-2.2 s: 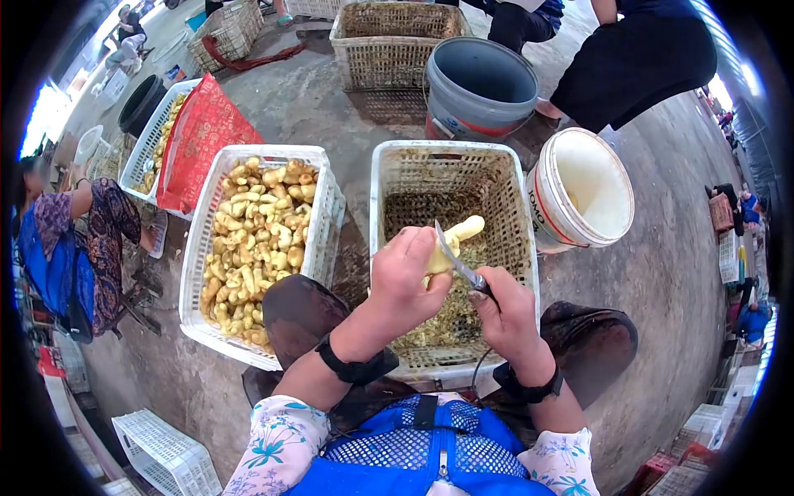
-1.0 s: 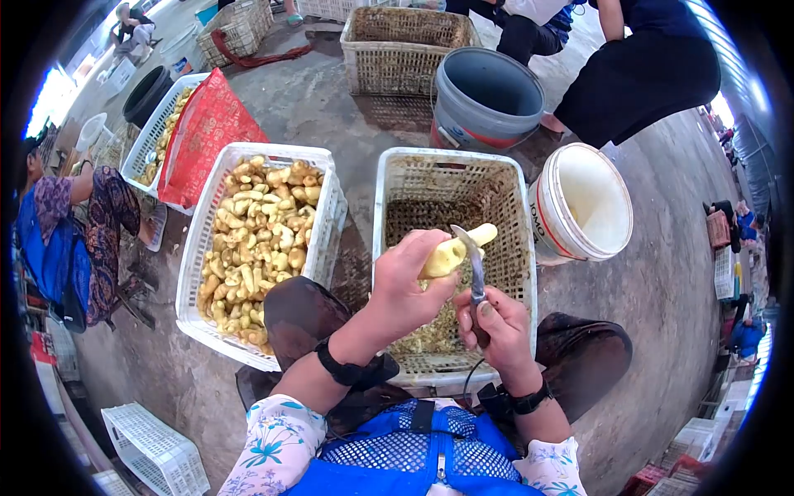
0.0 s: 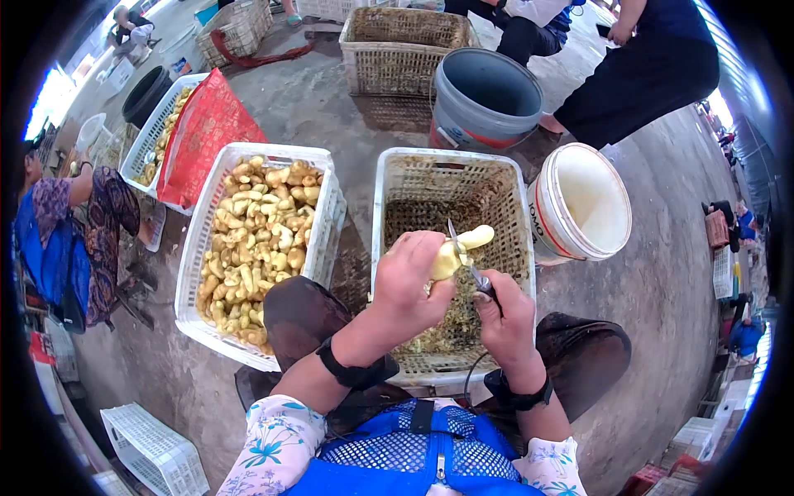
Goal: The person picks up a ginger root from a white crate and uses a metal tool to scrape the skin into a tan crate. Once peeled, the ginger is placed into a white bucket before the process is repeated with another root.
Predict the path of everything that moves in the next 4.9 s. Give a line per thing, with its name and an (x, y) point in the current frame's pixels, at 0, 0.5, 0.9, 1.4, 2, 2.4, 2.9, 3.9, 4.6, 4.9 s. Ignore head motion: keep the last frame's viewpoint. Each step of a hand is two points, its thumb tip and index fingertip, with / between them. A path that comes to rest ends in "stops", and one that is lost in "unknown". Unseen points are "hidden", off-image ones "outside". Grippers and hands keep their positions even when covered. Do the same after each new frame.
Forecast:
large peeled ginger root: (454, 252) (442, 246) (448, 250) (451, 252) (443, 247) (447, 247) (447, 247) (446, 243) (454, 263) (452, 274)
curved peeling knife: (471, 269) (498, 269) (483, 277) (473, 280) (477, 311) (476, 304) (469, 305) (472, 292) (497, 299) (503, 302)
left hand: (446, 273)/(447, 242) (446, 271)/(444, 237) (450, 275)/(447, 237) (448, 271)/(445, 236) (443, 272)/(448, 227) (439, 272)/(447, 227) (436, 263)/(444, 224) (433, 253)/(438, 222) (450, 287)/(457, 260) (446, 296)/(455, 271)
right hand: (478, 292)/(482, 276) (493, 300)/(482, 287) (484, 302)/(472, 292) (483, 298)/(451, 302) (486, 333)/(481, 323) (480, 326)/(482, 312) (470, 330)/(472, 316) (478, 318)/(479, 310) (513, 319)/(522, 307) (523, 318)/(534, 306)

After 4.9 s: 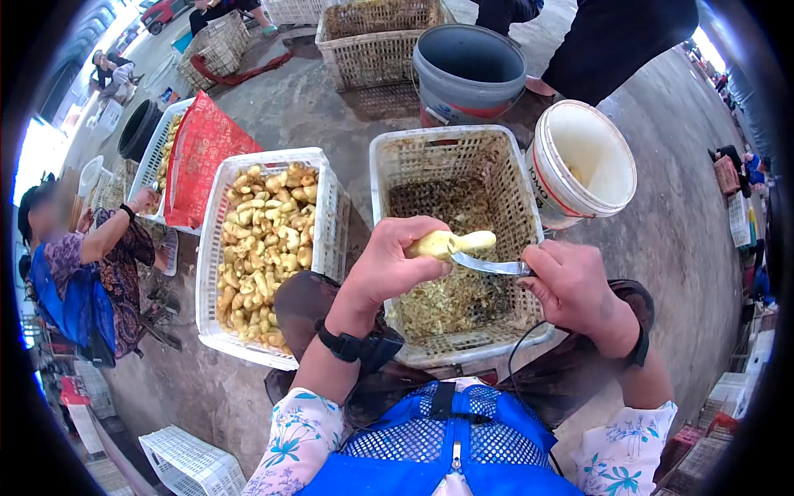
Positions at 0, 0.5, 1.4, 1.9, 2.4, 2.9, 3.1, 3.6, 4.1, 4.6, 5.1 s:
large peeled ginger root: (447, 244) (434, 222) (426, 204) (426, 209) (422, 225) (425, 238) (430, 248) (432, 246) (432, 237) (425, 228) (428, 236)
curved peeling knife: (502, 267) (483, 255) (470, 254) (492, 232) (484, 269) (467, 276) (464, 279) (460, 270) (460, 258) (481, 257) (472, 257)
left hand: (443, 268)/(450, 241) (441, 243)/(437, 219) (424, 230)/(436, 191) (417, 220)/(438, 196) (392, 211)/(433, 201) (418, 221)/(444, 225) (414, 220)/(445, 233) (419, 215)/(444, 229) (417, 209)/(442, 222) (405, 202)/(432, 215) (412, 209)/(438, 222)
right hand: (527, 281)/(535, 266) (501, 279)/(507, 260) (480, 279)/(484, 260) (496, 262)/(501, 244) (492, 289)/(488, 283) (476, 294)/(478, 280) (472, 291)/(474, 279) (466, 283)/(465, 275) (463, 271)/(460, 264) (485, 278)/(473, 283) (479, 273)/(467, 280)

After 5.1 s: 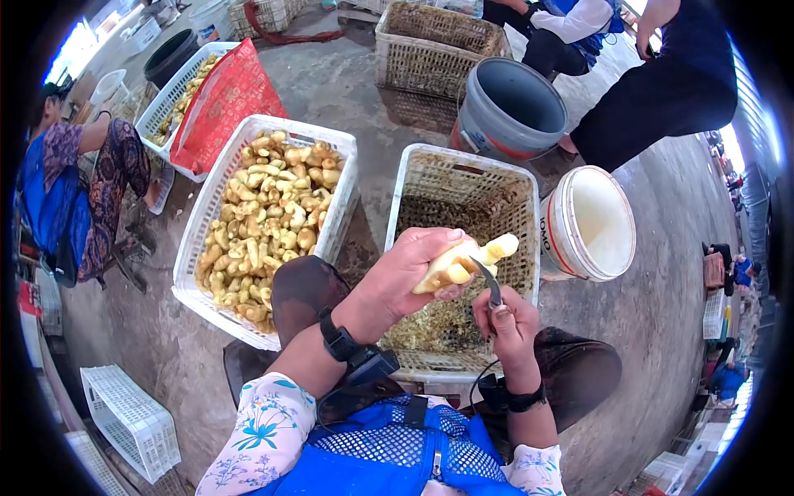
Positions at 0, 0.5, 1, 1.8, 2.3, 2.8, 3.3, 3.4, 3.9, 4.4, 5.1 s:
large peeled ginger root: (462, 260) (462, 261) (464, 272) (456, 275) (457, 282) (458, 286) (466, 270) (466, 267) (458, 242) (437, 213) (400, 195)
curved peeling knife: (494, 290) (482, 286) (479, 294) (475, 311) (469, 320) (468, 318) (471, 296) (478, 290) (522, 283) (514, 255) (401, 306)
left hand: (455, 231)/(474, 250) (455, 230)/(473, 248) (460, 239)/(475, 259) (455, 240)/(475, 258) (457, 251)/(477, 272) (460, 258)/(478, 277) (460, 240)/(478, 256) (459, 234)/(477, 249) (448, 217)/(465, 234) (414, 193)/(435, 207) (374, 170)/(401, 179)
right hand: (501, 307)/(479, 309) (486, 303)/(466, 313) (486, 312)/(472, 324) (482, 329)/(482, 317) (472, 337)/(476, 320) (469, 331)/(463, 312) (474, 310)/(483, 294) (481, 302)/(493, 288) (497, 294)/(497, 287) (490, 277)/(491, 278) (400, 315)/(401, 309)

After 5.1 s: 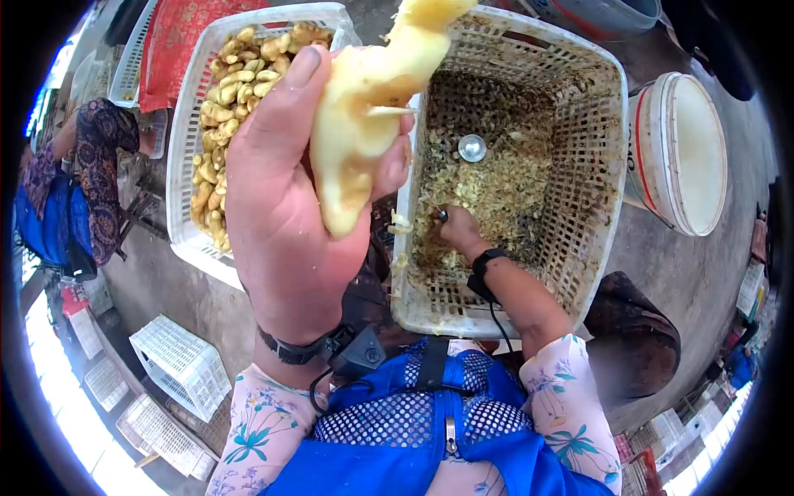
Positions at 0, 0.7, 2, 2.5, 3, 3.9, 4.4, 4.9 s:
large peeled ginger root: (370, 99) (333, 108) (535, 267) (545, 241) (531, 211) (467, 159) (545, 212) (518, 208)
curved peeling knife: (439, 213) (446, 201) (666, 359) (654, 318) (638, 286) (535, 218) (584, 296) (739, 235)
small ginger piece: hidden hidden (574, 335) (550, 302) (542, 270) (498, 224) (552, 268) (726, 225)
left hand: (282, 60)/(373, 61) (248, 71)/(344, 68) (537, 309)/(566, 261) (540, 300)/(572, 224) (538, 278)/(549, 183) (483, 235)/(491, 130) (550, 259)/(556, 202) (478, 142)/(563, 200)
right hand: (438, 225)/(439, 217) (443, 225)/(439, 215) (559, 343)/(585, 333) (543, 314)/(567, 303) (553, 287)/(578, 264) (510, 250)/(536, 239) (536, 291)/(564, 268) (721, 232)/(731, 215)

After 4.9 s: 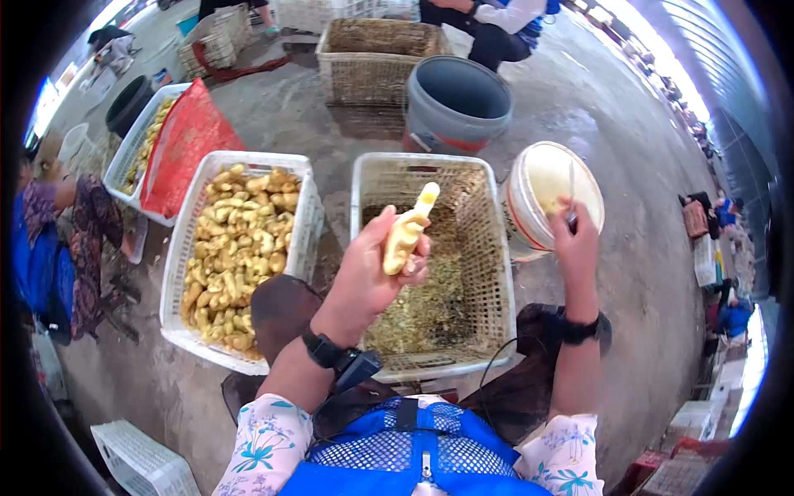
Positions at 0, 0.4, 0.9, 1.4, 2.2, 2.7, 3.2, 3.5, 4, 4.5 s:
large peeled ginger root: (408, 231) (401, 227) (414, 238) (413, 240) (405, 239) (376, 219) (375, 202) (380, 206) (405, 228) (423, 240)
curved peeling knife: (571, 205) (436, 277) (438, 260) (462, 245) (441, 260) (437, 268) (439, 273) (441, 278) (446, 288) (446, 288)
round metal scraper: (404, 244) (404, 244) (404, 244) (404, 244) (404, 244) (404, 244) (406, 223) (408, 186) (460, 205) (496, 217)
left hand: (387, 209)/(426, 223) (379, 206)/(410, 217) (396, 222)/(418, 225) (397, 221)/(419, 236) (393, 211)/(428, 225) (369, 203)/(381, 200) (372, 208)/(374, 187) (386, 217)/(381, 193) (411, 243)/(412, 207) (429, 254)/(435, 220)
right hand: (554, 212)/(559, 200) (435, 292)/(440, 278) (441, 272)/(446, 259) (451, 266)/(436, 278) (441, 271)/(445, 263) (440, 275)/(445, 274) (401, 260)/(400, 251) (402, 233)/(403, 233) (463, 248)/(461, 215) (462, 246)/(469, 240)

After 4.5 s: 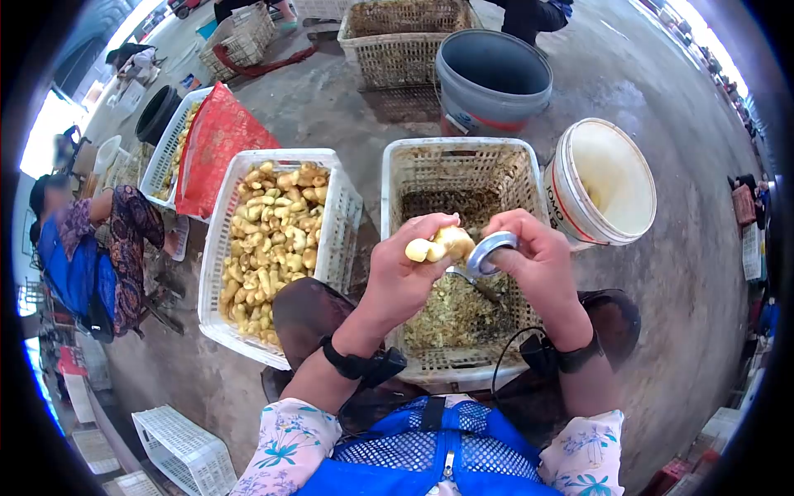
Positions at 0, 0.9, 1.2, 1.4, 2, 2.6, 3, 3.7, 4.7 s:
large peeled ginger root: (443, 246) (442, 250) (431, 229) (436, 237) (458, 255) (455, 251) (449, 249) (449, 247) (443, 236)
round metal scraper: (491, 253) (494, 244) (492, 246) (481, 256) (488, 266) (476, 267) (466, 262) (453, 266) (488, 257)
left hand: (450, 260)/(455, 222) (449, 269)/(455, 235) (439, 244)/(436, 212) (456, 259)/(443, 214) (461, 270)/(469, 231) (452, 265)/(460, 232) (454, 267)/(458, 231) (447, 261)/(450, 220) (442, 262)/(441, 217)
right hand: (486, 253)/(495, 246) (487, 242)/(485, 240) (493, 237)/(488, 234) (481, 245)/(478, 233) (496, 248)/(492, 233) (500, 240)/(501, 231) (488, 240)/(491, 234) (490, 232)/(496, 231) (510, 222)/(512, 226)

